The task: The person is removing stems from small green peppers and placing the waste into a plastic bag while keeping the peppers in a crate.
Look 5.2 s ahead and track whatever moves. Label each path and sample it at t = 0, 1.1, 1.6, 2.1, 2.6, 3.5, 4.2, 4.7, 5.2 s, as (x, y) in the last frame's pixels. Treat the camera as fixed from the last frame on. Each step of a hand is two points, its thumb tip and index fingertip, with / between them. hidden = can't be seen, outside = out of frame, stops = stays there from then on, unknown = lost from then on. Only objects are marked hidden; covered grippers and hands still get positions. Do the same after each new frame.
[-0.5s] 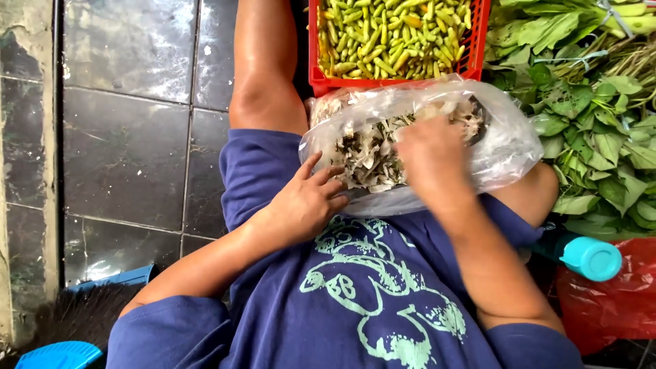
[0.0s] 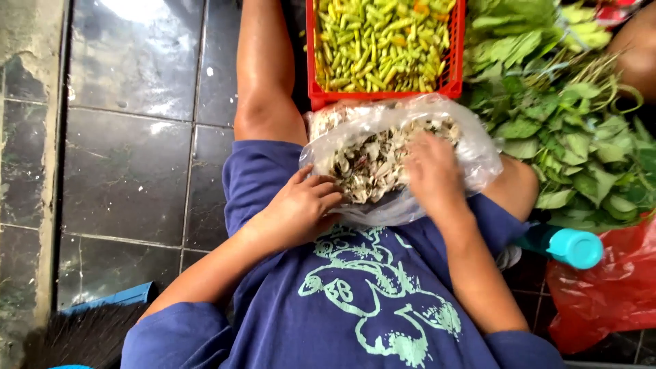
clear plastic bag of vegetable scraps: (395, 161) (455, 191) (455, 191) (455, 191) (455, 191) (455, 191) (396, 142) (405, 132) (171, 3)
left hand: (338, 216)/(335, 203) outside (318, 57)/(314, 63) (320, 63)/(314, 76) (345, 89)/(328, 72) (302, 6)/outside (328, 152)/(322, 127) (266, 80)/(290, 58) outside
right hand: (403, 160)/(410, 148) (449, 158)/(448, 153) (495, 115)/(485, 118) (387, 129)/(393, 114) (399, 136)/(404, 121) (439, 166)/(429, 154) (485, 128)/(487, 114) (559, 103)/(567, 70) outside

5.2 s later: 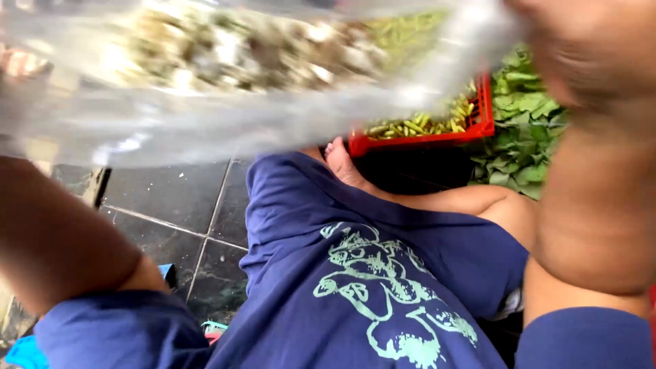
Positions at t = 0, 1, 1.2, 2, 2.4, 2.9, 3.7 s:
clear plastic bag of vegetable scraps: (251, 67) (90, 211) (74, 225) stops
red crate of green peppers: (425, 97) (425, 97) (425, 97) (425, 97) (385, 66) (414, 68) (419, 33)
small green leaf: hidden (320, 144) (322, 142) outside (131, 168) (64, 207) hidden
right hand: (545, 14)/(533, 1) (320, 157)/(320, 152) (316, 158)/(321, 150) (392, 149)/(405, 134) (415, 161)/(448, 148) (427, 147)/(443, 141) (486, 86)/(497, 65)

